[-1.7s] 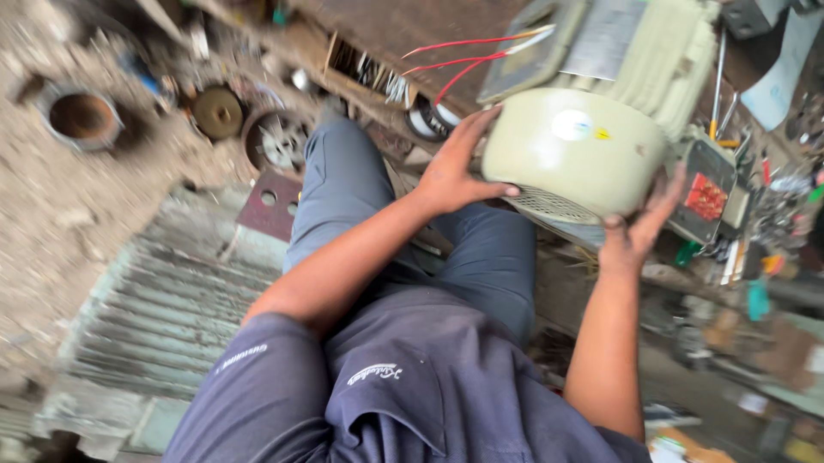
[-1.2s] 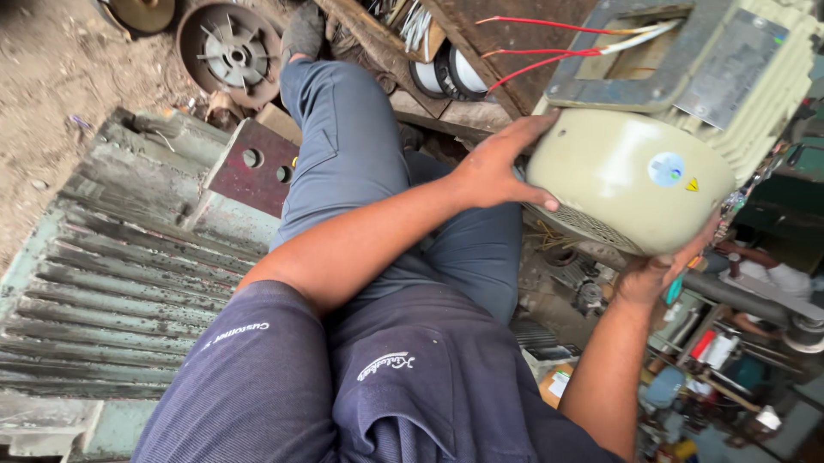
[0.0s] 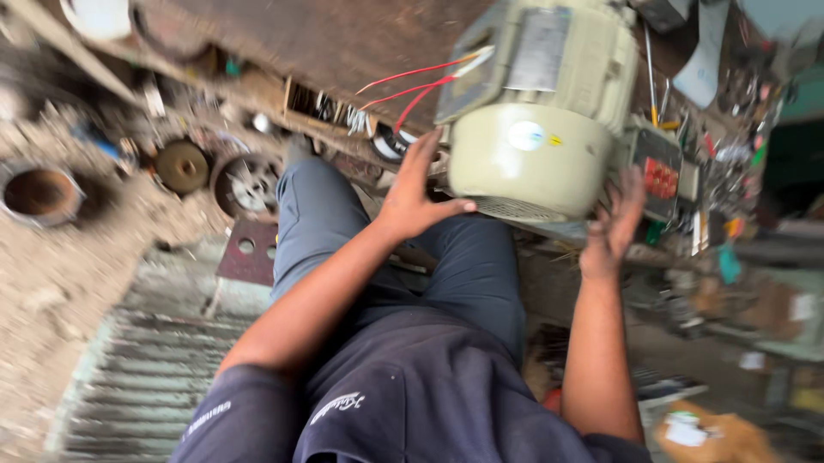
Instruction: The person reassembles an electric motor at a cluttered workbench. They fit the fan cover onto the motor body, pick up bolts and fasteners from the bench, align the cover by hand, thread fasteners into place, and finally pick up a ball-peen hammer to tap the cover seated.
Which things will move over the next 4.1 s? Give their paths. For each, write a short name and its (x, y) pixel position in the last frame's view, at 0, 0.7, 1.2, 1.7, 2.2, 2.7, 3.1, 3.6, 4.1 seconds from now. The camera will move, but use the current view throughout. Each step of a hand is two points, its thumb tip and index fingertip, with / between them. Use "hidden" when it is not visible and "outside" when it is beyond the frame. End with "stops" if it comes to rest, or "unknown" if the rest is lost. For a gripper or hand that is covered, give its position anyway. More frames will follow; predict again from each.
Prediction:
left hand: (472, 209)/(438, 125) (466, 201)/(452, 110) (472, 203)/(461, 109) (437, 179)/(419, 80) outside outside outside (352, 191)/(361, 185) (440, 251)/(442, 247)
right hand: (595, 228)/(638, 171) (515, 206)/(588, 161) (516, 205)/(585, 160) (553, 215)/(619, 191) (424, 269)/(429, 251) (411, 268)/(414, 249) (416, 268)/(419, 252) (444, 267)/(456, 238) (515, 280)/(520, 267)

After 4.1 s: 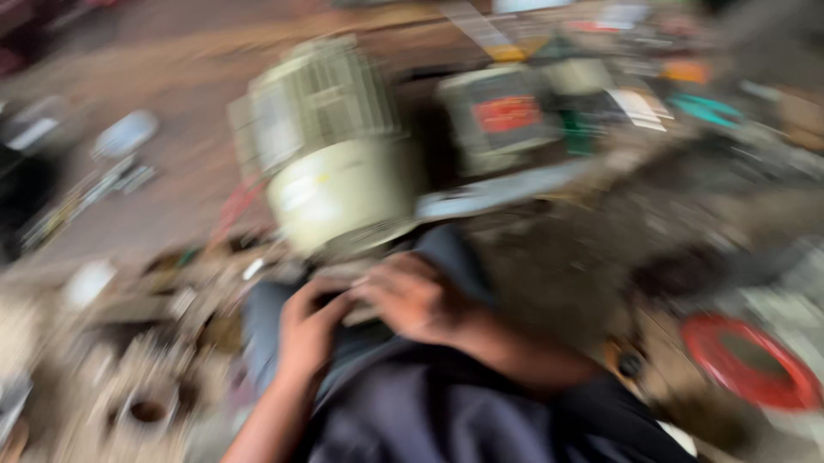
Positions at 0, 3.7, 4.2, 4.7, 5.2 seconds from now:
pale green motor fan cover: (344, 199) (344, 199) (357, 183) stops
right hand: (374, 297)/(362, 286) (371, 148)/(384, 138) (368, 155)/(358, 144) stops

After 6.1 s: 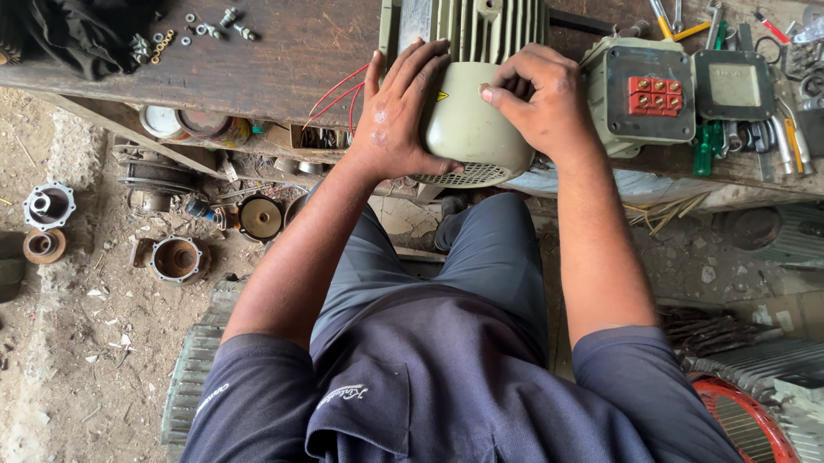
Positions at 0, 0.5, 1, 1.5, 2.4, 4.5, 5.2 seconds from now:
pale green motor fan cover: (474, 123) (476, 122) (469, 122) (466, 121) (466, 122) (457, 129) (457, 129)
left hand: (457, 171)/(444, 53) (460, 167)/(442, 52) (462, 163)/(441, 49) (461, 162)/(443, 49) (464, 163)/(443, 49) (188, 20)/(191, 21) (202, 28)/(189, 24)
right hand: (489, 92)/(500, 83) (484, 89)/(495, 79) (478, 77)/(496, 72) (479, 76)/(502, 76) (487, 82)/(495, 82) (518, 115)/(519, 119) (526, 121)/(536, 116)

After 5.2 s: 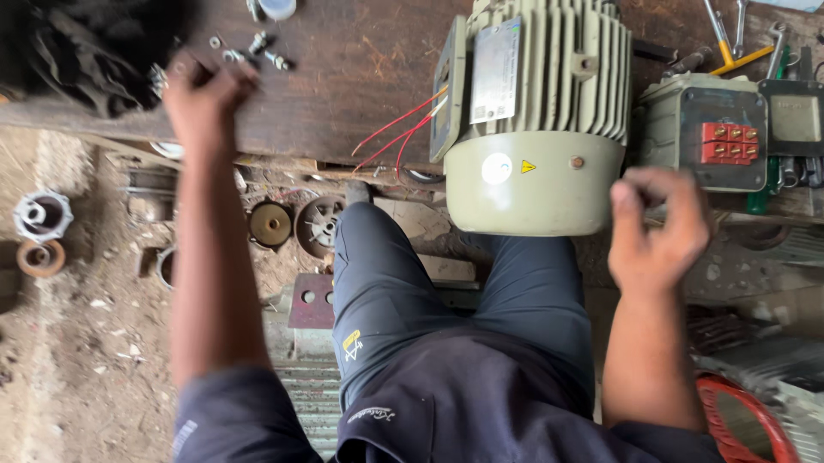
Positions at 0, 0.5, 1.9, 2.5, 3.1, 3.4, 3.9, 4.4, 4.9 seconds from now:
pale green motor fan cover: (530, 181) (530, 181) (530, 181) (530, 181) (530, 181) (530, 181) (534, 188) (509, 221) (514, 215)
small cover bolt: hidden (509, 279) (566, 351) (563, 341) (560, 334) (572, 314) (534, 227) (522, 215) (539, 209)
left hand: (240, 66)/(226, 62) (492, 275)/(488, 269) (546, 329)/(544, 324) (529, 328)/(540, 312) (539, 325)/(534, 317) (549, 308)/(544, 302) (570, 288)/(598, 232) (545, 251)/(576, 202) (548, 246)/(577, 199)
right hand: (616, 186)/(630, 182) (519, 296)/(531, 283) (581, 367)/(611, 365) (575, 364)/(609, 367) (580, 350)/(596, 348) (592, 327)/(605, 320) (537, 238)/(534, 232) (521, 222)/(525, 206) (537, 220)/(544, 211)

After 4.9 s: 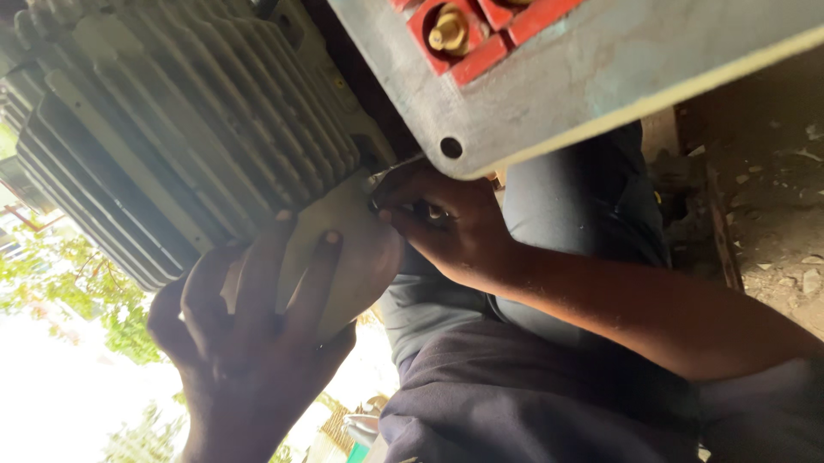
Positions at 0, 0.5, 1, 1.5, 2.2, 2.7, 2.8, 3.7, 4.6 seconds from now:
pale green motor fan cover: (322, 255) (321, 242) (292, 237) (284, 228) stops
small cover bolt: (375, 205) (380, 178) (405, 130) hidden hidden hidden hidden hidden hidden
left hand: (340, 305)/(325, 238) (346, 296)/(332, 225) (355, 286)/(337, 209) (350, 256)/(335, 191) (357, 244)/(332, 171) (178, 310)/(149, 300) (179, 298)/(169, 291) (229, 300)/(218, 288) (379, 258)/(380, 244)
right hand: (388, 215)/(385, 201) (390, 191)/(388, 176) (408, 132)/(415, 119) (404, 69)/(419, 80) (401, 64)/(418, 74) (420, 42)/(421, 26) (418, 38)/(419, 27) (391, 83)/(395, 83) (393, 94)/(376, 83)

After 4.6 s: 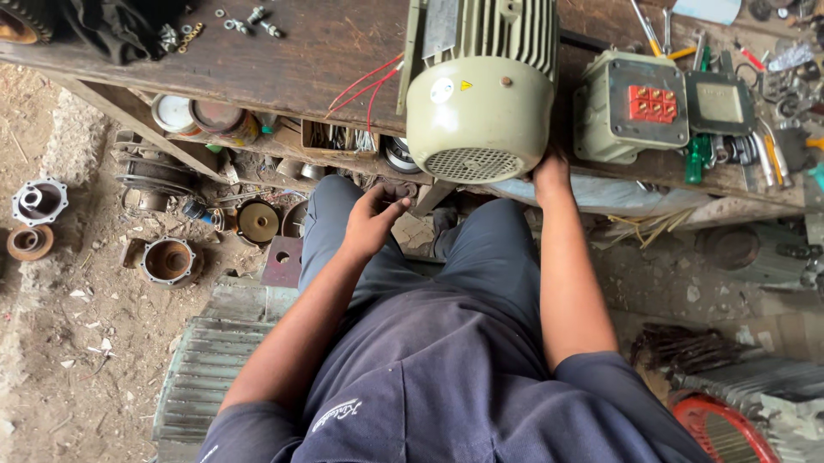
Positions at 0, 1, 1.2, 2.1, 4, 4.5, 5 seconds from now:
left hand: (407, 203)/(404, 199) (402, 198)/(397, 195) (396, 199)/(391, 193) (392, 197)/(388, 192) unknown
right hand: (541, 129)/(528, 123) (532, 128)/(521, 130) (538, 123)/(525, 124) (533, 128)/(523, 130) (669, 211)/(660, 214) unknown

